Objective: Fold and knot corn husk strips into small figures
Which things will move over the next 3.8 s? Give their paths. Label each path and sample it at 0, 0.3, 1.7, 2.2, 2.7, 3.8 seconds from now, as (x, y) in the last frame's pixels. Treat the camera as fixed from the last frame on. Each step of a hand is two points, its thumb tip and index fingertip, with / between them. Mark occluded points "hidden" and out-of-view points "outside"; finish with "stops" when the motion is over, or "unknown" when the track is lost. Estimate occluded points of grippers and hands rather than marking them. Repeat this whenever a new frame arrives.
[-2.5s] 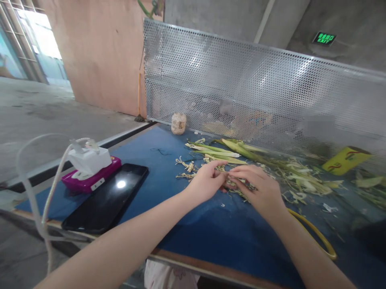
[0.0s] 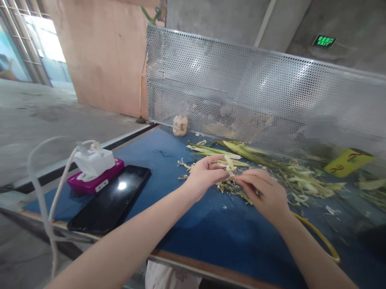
knotted corn husk strip figure: (230, 169) (230, 171) (237, 179) (236, 178) (239, 176) (241, 173)
left hand: (232, 173)/(225, 158) (233, 171)/(223, 157) (240, 183)/(224, 154) (234, 177)/(219, 156) stops
right hand: (241, 182)/(234, 181) (241, 184)/(235, 184) (236, 181)/(228, 176) (232, 182)/(231, 178) (237, 175)/(241, 179) (238, 176)/(236, 178)

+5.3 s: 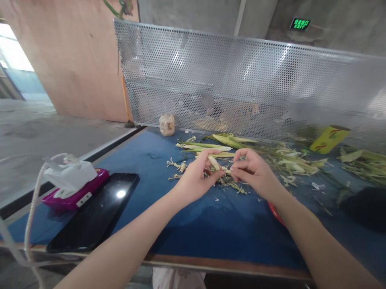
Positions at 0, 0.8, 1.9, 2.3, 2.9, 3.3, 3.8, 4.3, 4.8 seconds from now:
knotted corn husk strip figure: (224, 169) (221, 171) (217, 172) (218, 173) (219, 168) (221, 171) (219, 175) (222, 171) (221, 169)
left hand: (224, 173)/(222, 155) (226, 176)/(221, 150) (222, 166)/(215, 142) (219, 164)/(211, 141) (219, 174)/(219, 149) (213, 176)/(217, 150) (222, 189)/(216, 163) (226, 176)/(222, 160) (222, 169)/(218, 157)
right hand: (231, 168)/(236, 164) (224, 170)/(232, 182) (219, 170)/(221, 178) (216, 177)/(223, 179) (219, 172)/(225, 171) (220, 175)/(223, 174) (223, 170)/(222, 176) (223, 171)/(222, 166) (227, 167)/(225, 160)

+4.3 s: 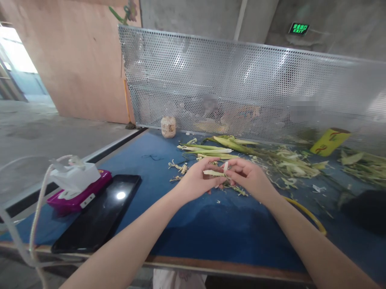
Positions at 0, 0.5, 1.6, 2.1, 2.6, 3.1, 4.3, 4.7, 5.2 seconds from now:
left hand: (228, 178)/(224, 162) (224, 171)/(220, 159) (227, 183)/(224, 159) (224, 168)/(217, 154) (223, 173)/(217, 156) (223, 168)/(217, 154) (224, 168)/(213, 148) (223, 166)/(215, 148) (223, 166)/(209, 147)
right hand: (225, 172)/(224, 168) (228, 169)/(227, 162) (229, 174)/(234, 185) (234, 162)/(236, 175) (225, 174)/(235, 184) (239, 179)/(221, 176) (224, 174)/(221, 182) (227, 170)/(223, 183) (226, 171)/(224, 184)

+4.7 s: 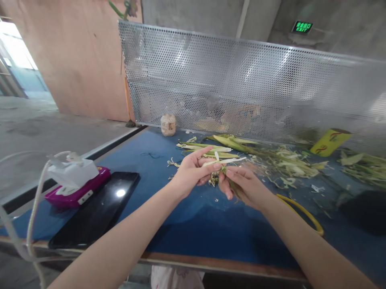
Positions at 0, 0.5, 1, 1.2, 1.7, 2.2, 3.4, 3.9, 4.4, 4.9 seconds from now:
knotted corn husk strip figure: (221, 169) (221, 171) (222, 170) (221, 170) (224, 171) (224, 171) (226, 182) (222, 172) (220, 169) (223, 166)
left hand: (221, 164)/(214, 146) (221, 164)/(208, 145) (225, 171)/(203, 147) (224, 171)/(204, 149) (224, 171)/(214, 150) (226, 178)/(216, 149) (230, 183)/(231, 167) (227, 174)/(225, 161) (223, 169)/(219, 158) (225, 170)/(221, 157)
right hand: (225, 169)/(221, 181) (224, 170)/(222, 183) (224, 170)/(221, 185) (223, 171)/(220, 186) (227, 170)/(226, 189) (230, 174)/(230, 197) (229, 176)/(234, 187) (234, 174)/(228, 168) (227, 178)/(225, 176) (225, 170)/(230, 171)

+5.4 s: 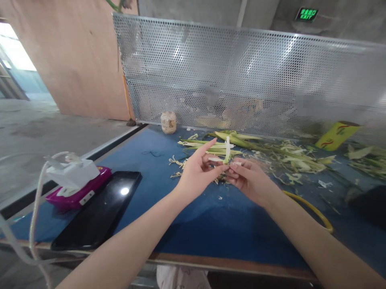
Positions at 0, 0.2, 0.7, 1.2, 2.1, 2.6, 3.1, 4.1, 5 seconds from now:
left hand: (229, 167)/(216, 141) (229, 168)/(219, 141) (224, 167)/(218, 141) (226, 164)/(210, 146) (223, 168)/(212, 152) (228, 168)/(219, 154) (226, 169)/(218, 151) (225, 166)/(218, 152) (228, 168)/(220, 154)
right hand: (229, 163)/(238, 171) (228, 165)/(231, 168) (225, 168)/(227, 173) (225, 168)/(222, 176) (227, 171)/(229, 174) (225, 167)/(224, 162) (229, 164)/(226, 168) (229, 166)/(223, 164) (233, 165)/(229, 167)

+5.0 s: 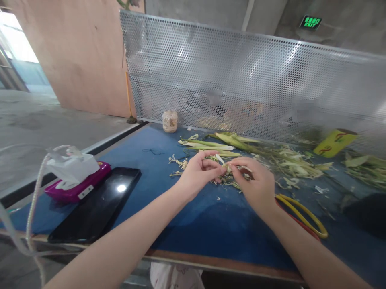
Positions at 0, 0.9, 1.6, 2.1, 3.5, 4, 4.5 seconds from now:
left hand: (228, 169)/(221, 155) (221, 165)/(212, 149) (226, 176)/(221, 157) (229, 172)/(221, 156) (228, 167)/(218, 134) (227, 163)/(217, 138) (227, 161)/(220, 145)
right hand: (233, 166)/(229, 168) (231, 173)/(223, 172) (229, 171)/(223, 172) (229, 173)/(228, 170) (230, 171)/(226, 159) (231, 168)/(228, 162) (235, 168)/(225, 166)

